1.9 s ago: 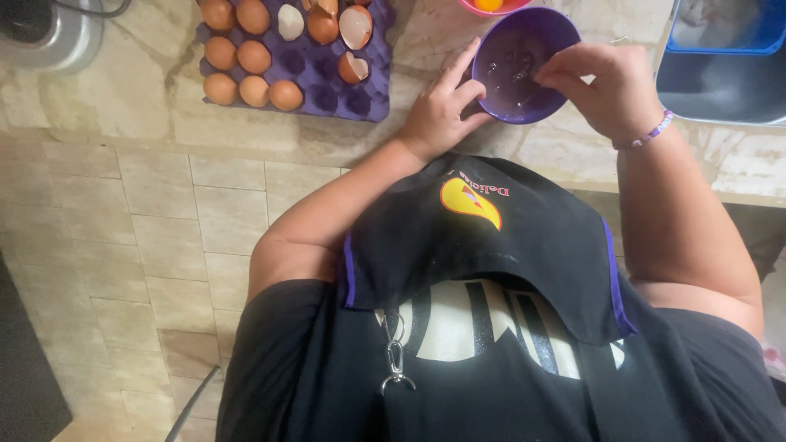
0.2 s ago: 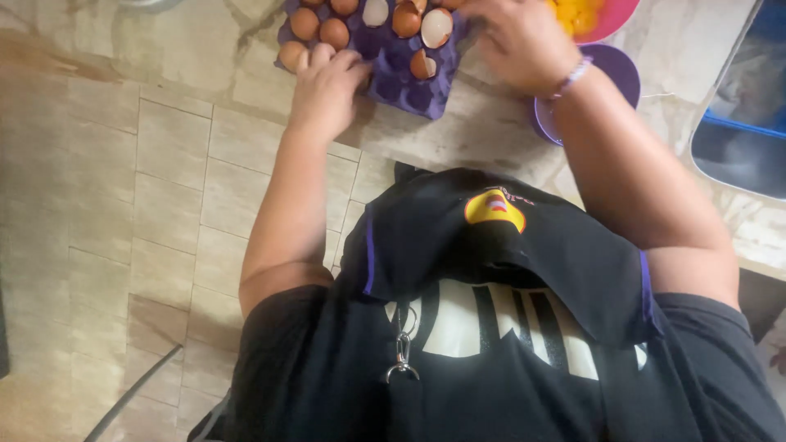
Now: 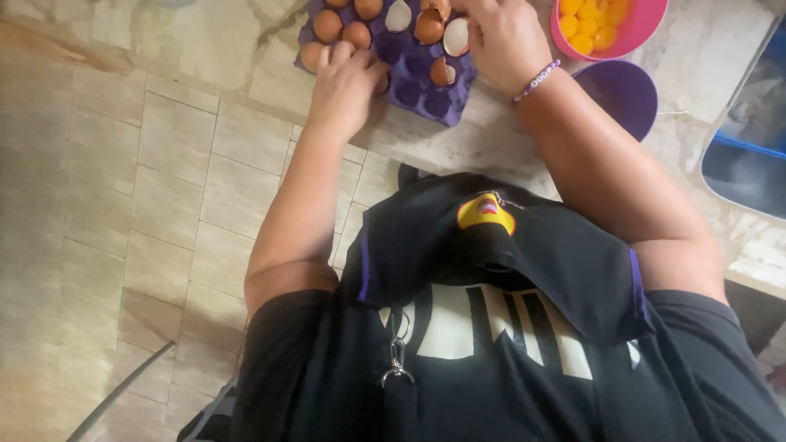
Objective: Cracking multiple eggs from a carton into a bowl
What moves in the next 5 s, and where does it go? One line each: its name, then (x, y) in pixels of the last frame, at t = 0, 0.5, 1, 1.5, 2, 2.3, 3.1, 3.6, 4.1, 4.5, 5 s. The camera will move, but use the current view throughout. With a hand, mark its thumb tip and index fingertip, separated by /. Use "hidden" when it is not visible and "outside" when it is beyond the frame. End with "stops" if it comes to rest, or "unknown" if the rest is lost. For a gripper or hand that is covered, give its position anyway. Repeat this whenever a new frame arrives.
brown egg: (376, 79) (506, 114) (688, 142) (691, 147) (661, 98) (638, 94) (641, 95) (639, 102) (649, 101) (659, 106) (665, 102)
left hand: (378, 78)/(380, 82) (498, 135)/(513, 86) (554, 148)/(571, 134) (570, 94)/(588, 88) (645, 99)/(676, 71) (626, 101)/(644, 68) (639, 99)/(650, 69) (618, 91)/(636, 73) (617, 87)/(639, 64) (635, 111)/(657, 77) (623, 100)/(659, 78)
right hand: (483, 24)/(455, 8) (507, 135)/(500, 90) (668, 153)/(711, 125) (676, 158)/(715, 134) (642, 119)/(656, 79) (628, 109)/(644, 77) (635, 109)/(637, 83) (654, 110)/(643, 91) (654, 132)/(677, 103) (635, 130)/(681, 104) (656, 131)/(705, 103)

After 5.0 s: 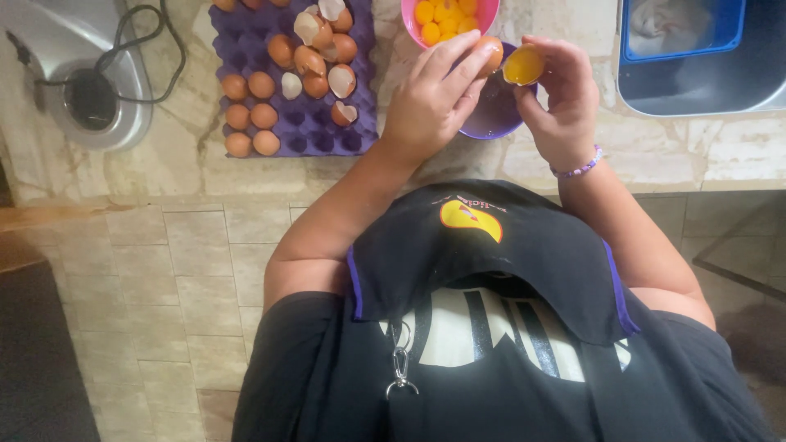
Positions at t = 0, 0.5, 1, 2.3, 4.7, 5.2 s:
brown egg: (508, 61) (505, 67) (481, 57) (423, 10) (322, 100) (322, 100)
left hand: (479, 73)/(489, 45) (484, 74)/(489, 54) (469, 64)/(473, 37) (404, 12)/outside (277, 136)/(269, 125) (255, 133)/(245, 122)
right hand: (523, 87)/(539, 48) (520, 85)/(515, 47) (597, 59)/(574, 54) (477, 12)/outside (439, 2)/outside unknown

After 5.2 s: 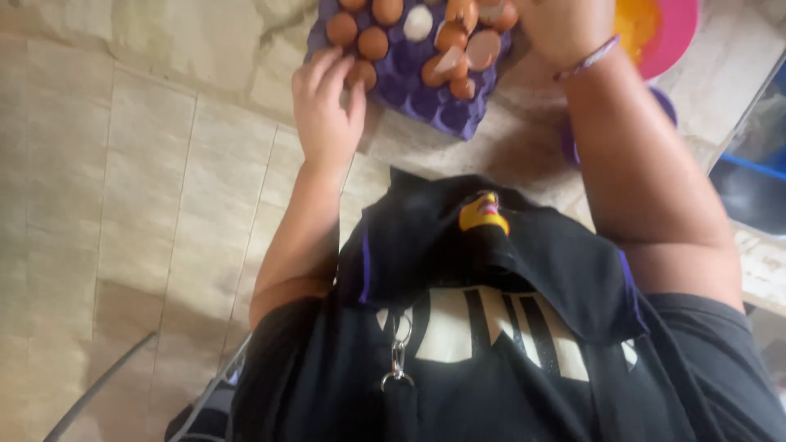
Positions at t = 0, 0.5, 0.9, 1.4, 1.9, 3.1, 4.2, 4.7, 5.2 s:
brown egg: (361, 76) (353, 84) (353, 81) (497, 133) (674, 196) (650, 126) (629, 123) (626, 128) (636, 126)
left hand: (357, 82)/(352, 64) (353, 89)/(342, 66) (367, 94)/(355, 68) (500, 150)/(517, 114) (618, 189)/(648, 169) (647, 143)/(678, 111) (633, 135)/(652, 103) (631, 136)/(647, 103) (627, 132)/(650, 101)

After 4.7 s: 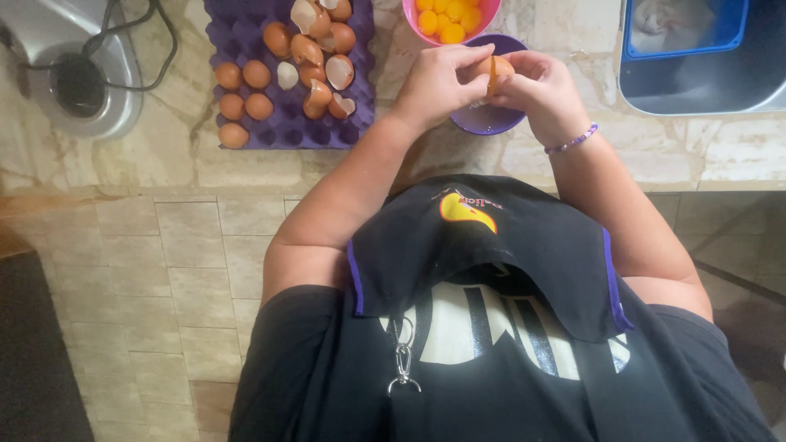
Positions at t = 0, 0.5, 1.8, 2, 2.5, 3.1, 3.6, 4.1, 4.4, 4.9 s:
brown egg: (494, 75) (500, 70) (511, 60) (513, 60) (512, 58) (492, 58) (510, 60) (516, 59) (522, 54) (507, 64)
left hand: (489, 81)/(493, 47) (483, 79)/(491, 44) (492, 78)/(501, 34) (490, 79)/(502, 33) (491, 78)/(494, 39) (488, 75)/(490, 37) (492, 77)/(498, 35) (491, 78)/(500, 42) (477, 83)/(484, 48) (494, 78)/(494, 44)
right hand: (497, 79)/(488, 70) (502, 73)/(504, 59) (510, 86)/(532, 42) (516, 85)/(538, 39) (519, 80)/(534, 32) (584, 52)/(555, 42) (518, 89)/(530, 43) (521, 83)/(542, 36) (533, 73)/(551, 21) (530, 74)/(518, 41)

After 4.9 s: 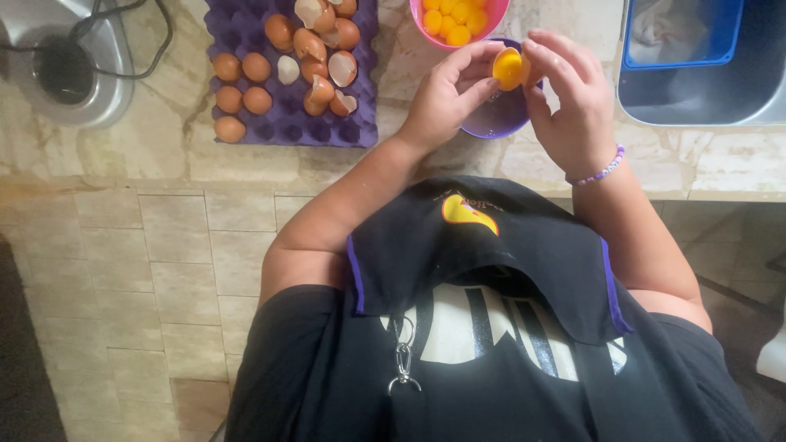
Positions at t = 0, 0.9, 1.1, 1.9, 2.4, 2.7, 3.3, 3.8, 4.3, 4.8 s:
brown egg: (515, 68) (517, 69) (519, 68) (462, 13) (358, 45) (285, 63) (281, 100) stops
brown egg: (255, 68) (255, 68) (255, 68) (255, 68) (255, 68) (260, 61) (271, 45) (597, 43) (596, 46) (510, 64)
right hand: (538, 79)/(529, 46) (514, 95)/(534, 55) (517, 95)/(538, 53) (484, 15)/(480, 8) (354, 67)/(349, 34) (301, 84)/(278, 46) (353, 78)/(333, 35) (584, 59)/(604, 19) (588, 59)/(609, 20) (506, 87)/(510, 44)

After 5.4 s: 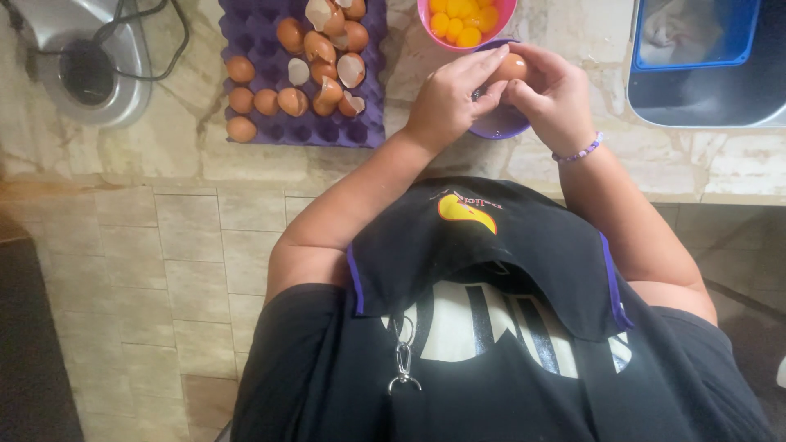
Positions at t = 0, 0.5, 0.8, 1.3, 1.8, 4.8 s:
brown egg: (508, 69) (508, 76) (508, 76) (510, 73) (515, 63) (530, 76)
left hand: (503, 84)/(507, 50) (502, 90)/(506, 53) (501, 89)/(505, 53) (498, 84)/(502, 52) (490, 77)/(491, 48) (504, 97)/(504, 73)
right hand: (513, 87)/(509, 49) (515, 93)/(498, 62) (515, 94)/(498, 65) (510, 90)/(508, 56) (518, 83)/(525, 45) (534, 86)/(520, 41)

